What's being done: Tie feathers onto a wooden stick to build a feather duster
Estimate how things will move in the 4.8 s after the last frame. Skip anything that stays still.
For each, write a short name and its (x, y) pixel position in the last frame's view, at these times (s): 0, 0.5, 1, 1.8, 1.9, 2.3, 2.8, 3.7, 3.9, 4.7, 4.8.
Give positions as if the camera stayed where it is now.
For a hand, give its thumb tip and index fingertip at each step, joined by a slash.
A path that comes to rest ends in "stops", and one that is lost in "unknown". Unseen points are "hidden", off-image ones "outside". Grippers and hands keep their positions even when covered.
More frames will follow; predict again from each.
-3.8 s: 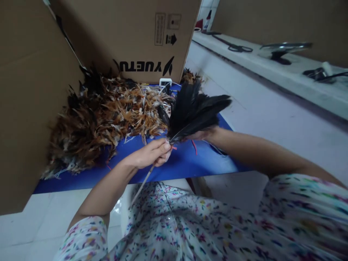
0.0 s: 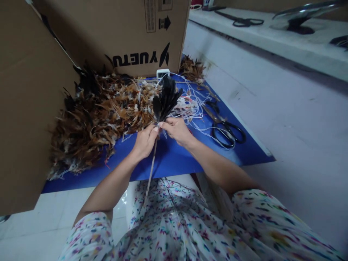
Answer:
wooden stick with black feathers: (160, 121) (159, 124) (159, 127) (159, 132) (159, 132) (159, 134) (159, 134) (162, 136) (162, 136) (165, 137) (164, 138)
short red and white string: (159, 125) (158, 128) (160, 129) (161, 135) stops
left hand: (157, 129)/(157, 136) (155, 127)/(152, 131) (158, 130)/(156, 132) (162, 131)/(158, 133) (162, 131)/(158, 133) (161, 132)/(157, 133) (163, 134)/(153, 131) (165, 133)/(154, 131) (165, 134)/(156, 131) (167, 136)/(162, 135) (167, 137)/(161, 135)
right hand: (158, 123)/(169, 130) (158, 126)/(169, 129) (156, 127)/(165, 131) (162, 135)/(163, 137) (163, 135)/(163, 138) (165, 134)/(164, 137) (164, 133)/(165, 134) (162, 134)/(161, 136) stops

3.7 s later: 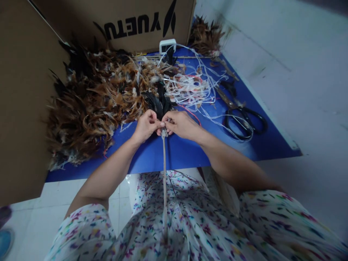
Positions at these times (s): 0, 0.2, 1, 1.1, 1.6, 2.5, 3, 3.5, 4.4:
left hand: (167, 123)/(155, 120) (167, 124)/(156, 120) (169, 126)/(163, 124) (169, 127)/(163, 124) (170, 130)/(167, 126) (171, 127)/(164, 127) (172, 128)/(164, 128) (172, 129)/(162, 127) (168, 127)/(160, 126)
right hand: (164, 123)/(163, 126) (164, 123)/(163, 124) (165, 124)/(162, 125) (165, 125)/(162, 126) (163, 124)/(166, 122) (173, 121)/(164, 123) (170, 125)/(166, 128) (168, 125)/(169, 127) (167, 124)/(167, 126)

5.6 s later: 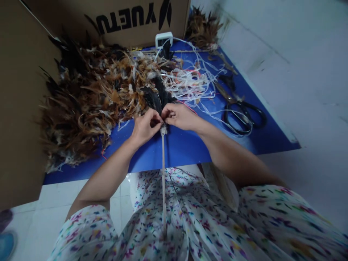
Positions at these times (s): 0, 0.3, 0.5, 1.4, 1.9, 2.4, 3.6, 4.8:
wooden stick with black feathers: (163, 123) (163, 124) (163, 124) (161, 120) (160, 119) (159, 113) stops
short red and white string: (163, 123) (163, 121) (163, 121) (162, 119) (160, 118) (159, 114) stops
left hand: (161, 123)/(159, 120) (161, 126)/(163, 126) (161, 128)/(163, 128) (159, 122)/(154, 122) (160, 119)/(152, 114) (157, 116)/(152, 106) (155, 114)/(150, 115) (158, 117)/(154, 118)
right hand: (165, 122)/(163, 119) (163, 123)/(162, 121) (165, 123)/(161, 122) (165, 120)/(163, 119) (161, 121)/(162, 119) (161, 114)/(163, 114) (161, 112)/(165, 111) (161, 113)/(163, 113)

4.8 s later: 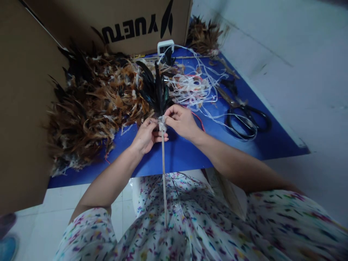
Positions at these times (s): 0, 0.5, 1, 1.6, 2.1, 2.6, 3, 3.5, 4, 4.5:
left hand: (161, 122)/(157, 122) (160, 121)/(155, 120) (168, 127)/(161, 118) (165, 122)/(161, 118) (165, 120)/(158, 120) (161, 118)/(154, 119) (161, 117)/(154, 119) (159, 116)/(152, 119) stops
right hand: (164, 118)/(165, 118) (164, 117)/(166, 116) (165, 118)/(165, 118) (160, 119)/(162, 119) (158, 120)/(161, 120) (162, 120)/(156, 120) (164, 124)/(162, 116) (163, 120)/(164, 122) (165, 116)/(165, 118) (164, 123)/(165, 124)

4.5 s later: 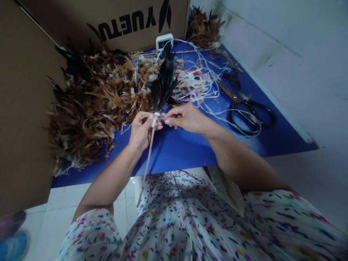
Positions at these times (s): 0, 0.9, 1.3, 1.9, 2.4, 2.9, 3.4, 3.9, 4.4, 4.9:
wooden stick with black feathers: (157, 112) (158, 112) (160, 112) (160, 113) (160, 113) (159, 112) (161, 113) (161, 113) (165, 115) (158, 113)
left hand: (157, 112)/(150, 117) (156, 112)/(151, 117) (158, 115)/(152, 117) (160, 115)/(154, 117) (159, 115)/(154, 118) (158, 114)/(152, 117) (159, 115)/(153, 118) (160, 116)/(153, 119) (163, 118)/(156, 120) (158, 113)/(151, 117)
right hand: (164, 121)/(165, 122) (163, 112)/(168, 115) (163, 109)/(168, 112) (163, 109)/(168, 111) (165, 106)/(171, 108) (160, 112)/(169, 118) (161, 122)/(168, 122) (160, 124)/(168, 124) (163, 126)/(167, 124) (166, 123)/(168, 123)

